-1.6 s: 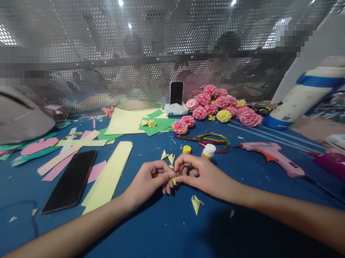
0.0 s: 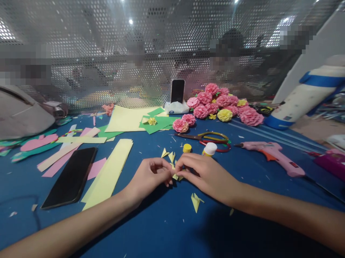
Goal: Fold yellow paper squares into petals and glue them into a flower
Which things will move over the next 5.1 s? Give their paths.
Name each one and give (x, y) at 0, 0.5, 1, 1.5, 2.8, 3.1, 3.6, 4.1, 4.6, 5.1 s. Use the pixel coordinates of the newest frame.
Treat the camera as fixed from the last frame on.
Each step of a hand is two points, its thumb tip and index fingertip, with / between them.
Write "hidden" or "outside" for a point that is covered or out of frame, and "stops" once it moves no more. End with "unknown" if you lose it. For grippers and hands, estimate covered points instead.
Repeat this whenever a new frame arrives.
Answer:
folded yellow paper petal: (175, 174) (176, 175) (177, 173) (177, 175) (173, 172) (174, 174) (175, 184) (180, 189) (188, 181) (187, 176)
left hand: (179, 172)/(175, 175) (182, 174)/(176, 176) (183, 177)/(176, 173) (185, 174)/(173, 179) (176, 164)/(173, 176) (178, 166)/(174, 175) (181, 171)/(176, 183) (182, 173)/(175, 189) (197, 211)/(194, 199) (186, 203)/(187, 200)
right hand: (176, 170)/(180, 174) (175, 171)/(177, 170) (178, 168)/(184, 178) (178, 166)/(185, 178) (179, 176)/(177, 176) (178, 174)/(178, 174) (183, 178)/(174, 181) (183, 186)/(177, 191) (192, 182)/(185, 181) (192, 177)/(186, 176)

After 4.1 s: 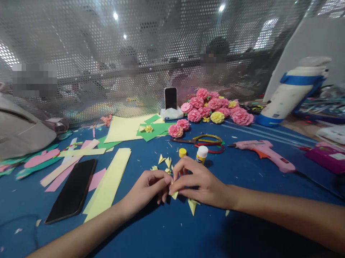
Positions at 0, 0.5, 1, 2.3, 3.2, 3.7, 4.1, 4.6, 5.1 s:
folded yellow paper petal: (174, 193) (179, 183) (179, 179) (173, 184) (171, 185) (173, 181) (173, 175) (173, 172) (174, 179)
folded yellow paper petal: (192, 206) (193, 205) (187, 205) (166, 182) (167, 184) (169, 181) (170, 174) (171, 172) (173, 179)
left hand: (175, 176)/(171, 193) (194, 213)/(190, 202) (182, 206)/(183, 203) (163, 178)/(161, 181) (160, 180)/(164, 183) (169, 183)/(169, 182) (168, 176)/(170, 175) (172, 175)/(170, 176) (177, 181)/(172, 181)
right hand: (176, 189)/(171, 194) (182, 184)/(177, 183) (182, 179)/(178, 179) (172, 187)/(177, 187) (169, 192)/(175, 192) (171, 183)/(174, 188) (172, 173)/(175, 187) (174, 189)/(179, 178) (179, 175)/(181, 180)

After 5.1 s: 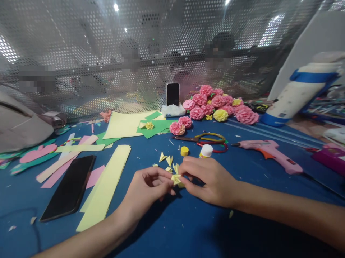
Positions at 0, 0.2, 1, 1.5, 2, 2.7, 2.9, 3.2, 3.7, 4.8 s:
left hand: (180, 181)/(174, 181) (182, 183)/(176, 182) (182, 180)/(175, 182) (183, 183)/(176, 184) (181, 187)/(181, 175) (180, 180)/(180, 176) (180, 181)/(178, 180) (181, 185)/(176, 181) (182, 191)/(180, 182) (182, 187)/(176, 183)
right hand: (182, 176)/(184, 181) (182, 176)/(184, 181) (186, 181)/(195, 189) (182, 185)/(188, 195) (182, 180)/(184, 187) (181, 172)/(185, 173) (183, 176)/(183, 177) (182, 180)/(181, 179) (184, 183)/(180, 186) (178, 178)/(177, 180)

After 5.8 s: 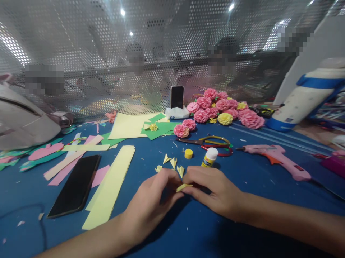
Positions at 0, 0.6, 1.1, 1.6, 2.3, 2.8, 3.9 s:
folded yellow paper petal: (183, 188) (187, 191) (188, 199) (183, 187) (177, 210) (177, 211) (177, 213)
folded yellow paper petal: (182, 188) (186, 192) (188, 199) (183, 188) (177, 210) (177, 211) (177, 214)
left hand: (182, 193)/(177, 186) (182, 194)/(178, 209) (180, 194)/(178, 205) (185, 196)/(178, 210) (173, 213)/(177, 214) (172, 212)/(165, 227) (179, 235)/(183, 218)
right hand: (184, 187)/(190, 194) (190, 192)/(195, 200) (189, 199)/(201, 208) (181, 179)/(185, 183) (179, 205)/(181, 207) (180, 201)/(186, 213) (176, 210)/(179, 212)

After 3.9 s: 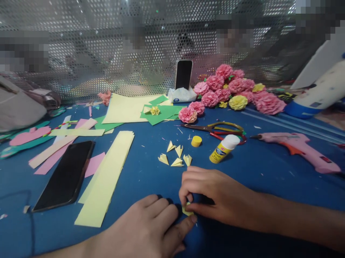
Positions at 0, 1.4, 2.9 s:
folded yellow paper petal: (187, 210) (195, 205) (194, 209)
folded yellow paper petal: (187, 211) (195, 207) (194, 210)
yellow and white glue stick: (224, 148) (224, 148) (210, 203)
left hand: (191, 238)/(194, 216) (189, 230)/(200, 217) (189, 239)/(198, 221)
right hand: (185, 206)/(189, 208) (229, 151)/(227, 133) (192, 210)/(214, 199)

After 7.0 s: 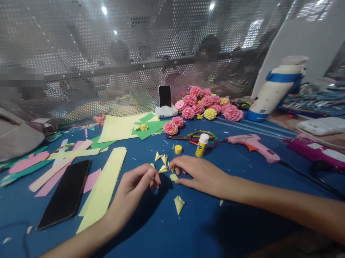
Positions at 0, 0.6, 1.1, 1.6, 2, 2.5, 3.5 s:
folded yellow paper petal: (174, 178) (162, 171) (163, 175) (164, 178) (164, 179) (165, 170) (167, 180)
left hand: (155, 168)/(158, 186) (172, 174)/(176, 194) (174, 177)/(178, 198) (174, 178)/(176, 200) (174, 179)/(176, 201) (166, 171)/(167, 193) (167, 176)/(161, 199)
right hand: (177, 182)/(174, 175) (164, 170)/(165, 170) (167, 177)/(168, 178) (163, 178)/(170, 177) (163, 180)/(168, 179) (164, 175)/(172, 174) (168, 178)/(170, 179)

